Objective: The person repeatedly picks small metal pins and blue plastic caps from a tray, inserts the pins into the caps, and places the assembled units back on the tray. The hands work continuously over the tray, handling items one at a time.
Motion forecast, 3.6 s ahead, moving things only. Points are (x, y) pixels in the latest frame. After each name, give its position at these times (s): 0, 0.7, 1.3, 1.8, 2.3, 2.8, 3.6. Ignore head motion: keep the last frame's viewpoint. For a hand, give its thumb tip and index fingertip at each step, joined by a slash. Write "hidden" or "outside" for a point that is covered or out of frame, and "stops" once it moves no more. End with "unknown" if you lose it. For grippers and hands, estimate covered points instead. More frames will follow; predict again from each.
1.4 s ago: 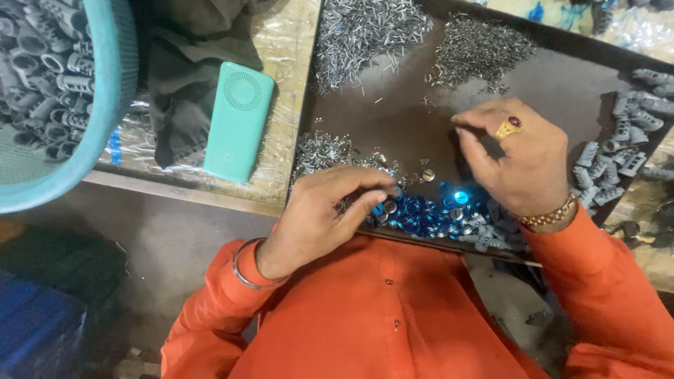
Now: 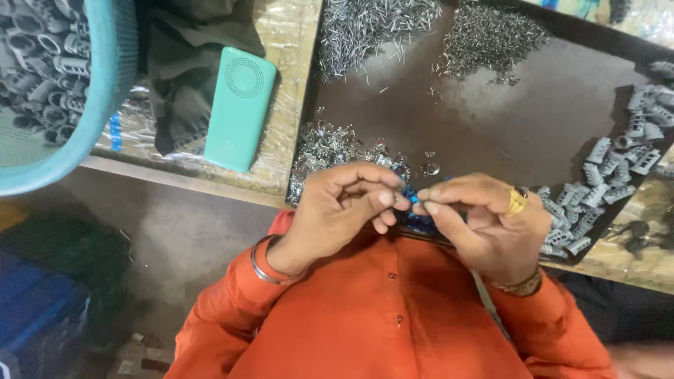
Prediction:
small metal clip: (401, 193) (421, 211) (381, 184) (386, 194) (389, 190) (416, 199) (427, 209)
thin metal pin: hidden hidden hidden hidden hidden (423, 201) (433, 212)
left hand: (385, 191)/(394, 183) (410, 218)/(415, 215) (371, 187)/(376, 182) (386, 194)/(381, 190) (388, 189)/(387, 184) (407, 199)/(411, 194) (419, 210)/(417, 208)
right hand: (433, 194)/(439, 185) (426, 207)/(427, 207) (397, 70)/(398, 63) (368, 143)/(370, 136) (397, 148)/(394, 140) (428, 202)/(439, 197) (440, 210)/(448, 207)

